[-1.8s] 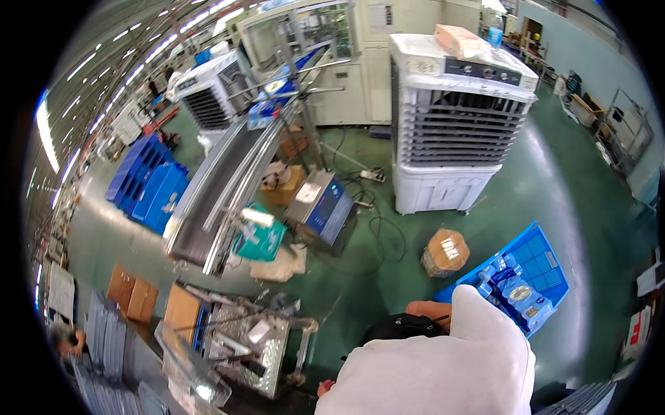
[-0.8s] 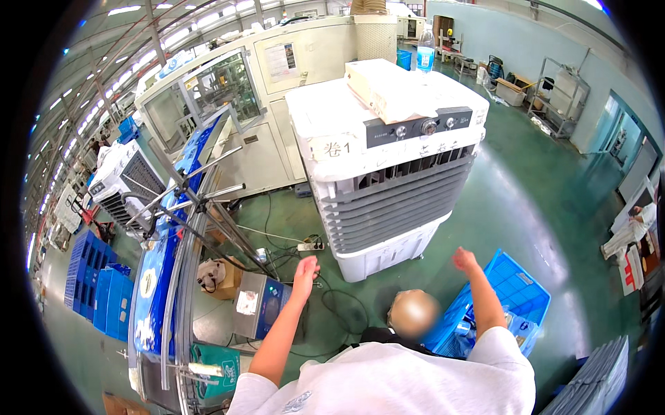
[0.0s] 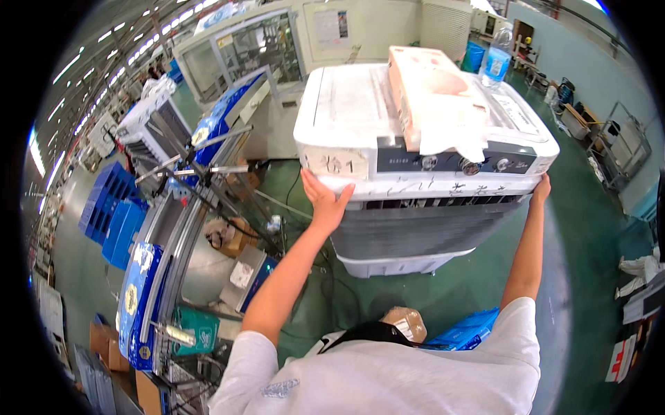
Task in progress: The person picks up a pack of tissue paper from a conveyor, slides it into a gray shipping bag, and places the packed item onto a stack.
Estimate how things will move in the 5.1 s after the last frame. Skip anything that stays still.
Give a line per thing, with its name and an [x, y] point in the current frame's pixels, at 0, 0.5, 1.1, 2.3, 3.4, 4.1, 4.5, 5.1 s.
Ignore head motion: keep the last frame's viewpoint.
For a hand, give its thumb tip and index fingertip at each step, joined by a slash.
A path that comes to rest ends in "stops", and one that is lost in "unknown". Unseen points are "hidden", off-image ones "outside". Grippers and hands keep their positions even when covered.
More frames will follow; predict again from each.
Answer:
white air cooler: [418, 171] [428, 172] [417, 188] hidden hidden hidden hidden hidden
blue tissue paper pack: [138, 303] [138, 303] [138, 303] [138, 303] [156, 398] outside outside outside
left hand: [352, 186]/[306, 171] [351, 156]/[311, 145] [350, 260]/[346, 259] outside outside outside outside outside
right hand: [547, 171]/[542, 168] [547, 188]/[545, 181] [509, 220]/[523, 214] outside outside outside outside outside

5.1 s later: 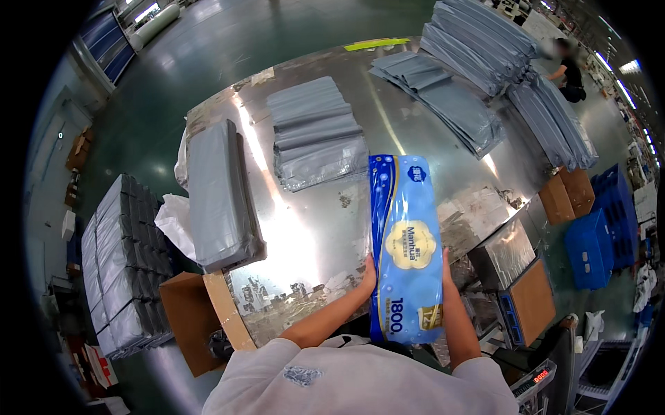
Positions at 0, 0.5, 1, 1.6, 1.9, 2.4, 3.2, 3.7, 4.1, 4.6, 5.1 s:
blue tissue paper pack: [405, 247] [356, 246] [355, 251] [355, 251] [355, 251] [355, 251] [355, 251] hidden hidden hidden hidden
gray shipping bag: [319, 140] [319, 140] [322, 129] [320, 137] [320, 144] [350, 228] [342, 210] [350, 211] [332, 218] stops
left hand: [377, 255]/[381, 252] [326, 264]/[327, 261] [300, 177]/[300, 167] [299, 186]/[297, 182] [308, 205]/[306, 207] [328, 326]/[327, 324] [315, 274]/[310, 289] [321, 301]/[318, 310] [296, 310]/[294, 321] [368, 310]/[368, 304] [312, 311]/[308, 306]
right hand: [445, 250]/[427, 246] [395, 248]/[386, 250] [363, 160]/[362, 155] [369, 167]/[370, 167] [372, 195]/[377, 195] [403, 314]/[406, 311] [399, 257]/[407, 269] [338, 263]/[334, 250] [356, 310]/[353, 302] [375, 309]/[376, 312] [373, 309]/[373, 313]

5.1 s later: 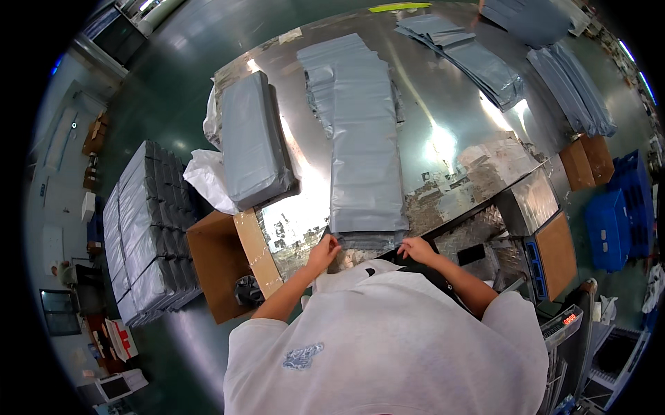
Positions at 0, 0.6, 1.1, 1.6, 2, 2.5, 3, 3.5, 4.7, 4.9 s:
gray shipping bag: [367, 156] [366, 152] [372, 160] [365, 157] [366, 147] [364, 138] [360, 134] [332, 125] [237, 128] [237, 128]
left hand: [344, 247]/[339, 242] [381, 240]/[376, 240] [224, 274]/[225, 271] [255, 248]/[249, 236] [333, 228]/[350, 222] [325, 206]/[325, 210] [330, 179]/[341, 178] [291, 169]/[290, 150] [327, 235]/[333, 236] [329, 221]/[334, 221]
right hand: [404, 246]/[404, 250] [399, 239]/[397, 244] [424, 242]/[422, 247] [432, 224]/[426, 208] [413, 231]/[401, 225] [411, 202]/[413, 205] [397, 171]/[387, 174] [366, 167]/[357, 168] [380, 200]/[379, 205] [412, 183]/[410, 189]

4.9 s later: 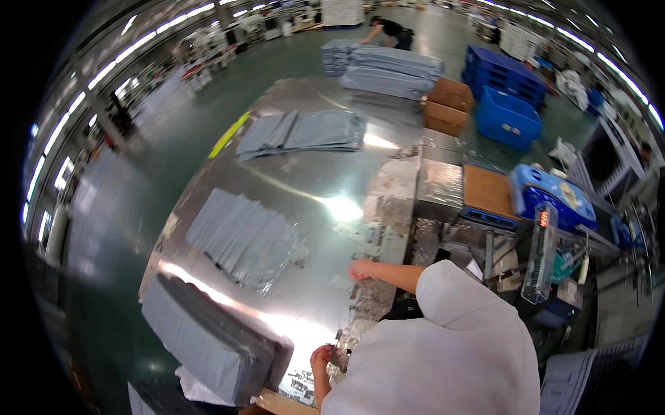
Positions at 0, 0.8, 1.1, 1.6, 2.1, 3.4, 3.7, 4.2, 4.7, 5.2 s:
blue tissue paper pack: [553, 197] [509, 182] [475, 177] [370, 183] [351, 226] [313, 242] [320, 287] stops
left hand: [323, 350]/[326, 347] [342, 329]/[343, 327] [342, 338]/[342, 337] [344, 321]/[345, 320] [343, 291]/[344, 289] [335, 310]/[316, 300] [352, 343]/[353, 338] [247, 279]/[239, 266] [267, 291]/[257, 280] [250, 279]/[244, 277]
right hand: [349, 270]/[351, 275] [443, 187]/[442, 193] [390, 183]/[389, 187] [344, 161]/[341, 161] [382, 218]/[384, 230] [364, 241]/[358, 251] [379, 285]/[374, 288] [296, 230]/[284, 216] [293, 231]/[283, 232] [278, 227]/[277, 227]

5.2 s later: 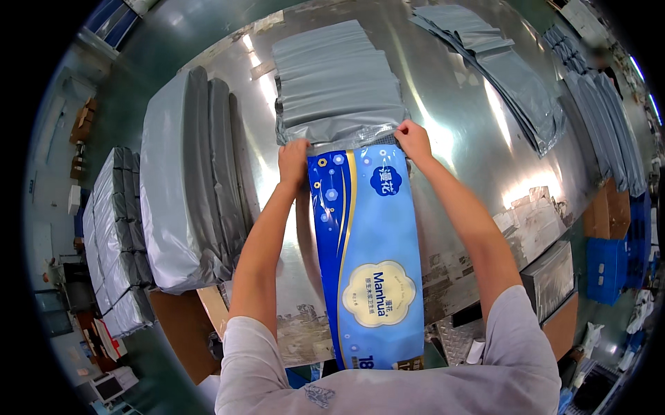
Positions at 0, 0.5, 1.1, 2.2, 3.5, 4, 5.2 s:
gray shipping bag: [339, 95] [341, 99] [341, 98] [365, 223] [351, 179] [368, 199] [369, 210]
left hand: [307, 155]/[304, 146] [306, 166]/[308, 170] [314, 189]/[310, 186] [328, 327]/[323, 325] [361, 282]/[363, 277] [317, 316]/[312, 327] [234, 317]/[230, 316]
right hand: [401, 133]/[400, 132] [406, 156]/[408, 151] [412, 166]/[413, 162] [414, 319]/[417, 316] [371, 305]/[376, 303] [426, 306]/[421, 310] [453, 303]/[447, 289]

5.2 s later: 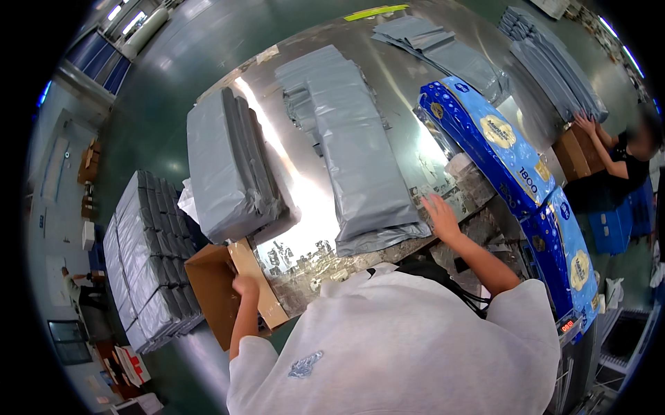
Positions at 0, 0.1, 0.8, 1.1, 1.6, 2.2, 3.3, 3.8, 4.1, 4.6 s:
gray shipping bag: [361, 158] [361, 153] [359, 145] [356, 138] [280, 129] [215, 161] [247, 120] hidden hidden hidden
blue tissue paper pack: [564, 261] [564, 261] [564, 261] [564, 261] [564, 261] [564, 261] [549, 259] [541, 254] [536, 210] [390, 124]
left hand: [264, 270]/[260, 273] [317, 243]/[324, 230] [340, 211]/[341, 215] [344, 189]/[345, 189] [257, 199]/[257, 189] [198, 238]/[202, 231] [315, 207]/[315, 203] [369, 206]/[367, 202] [385, 214]/[384, 211] [362, 170]/[363, 174]
right hand: [439, 221]/[429, 208] [423, 222]/[406, 221] [406, 188]/[408, 193] [398, 170]/[391, 174] [323, 167]/[326, 150] [300, 203]/[299, 205] [579, 300]/[577, 313] [586, 301]/[580, 316] [588, 240]/[584, 251] [481, 142]/[470, 149]

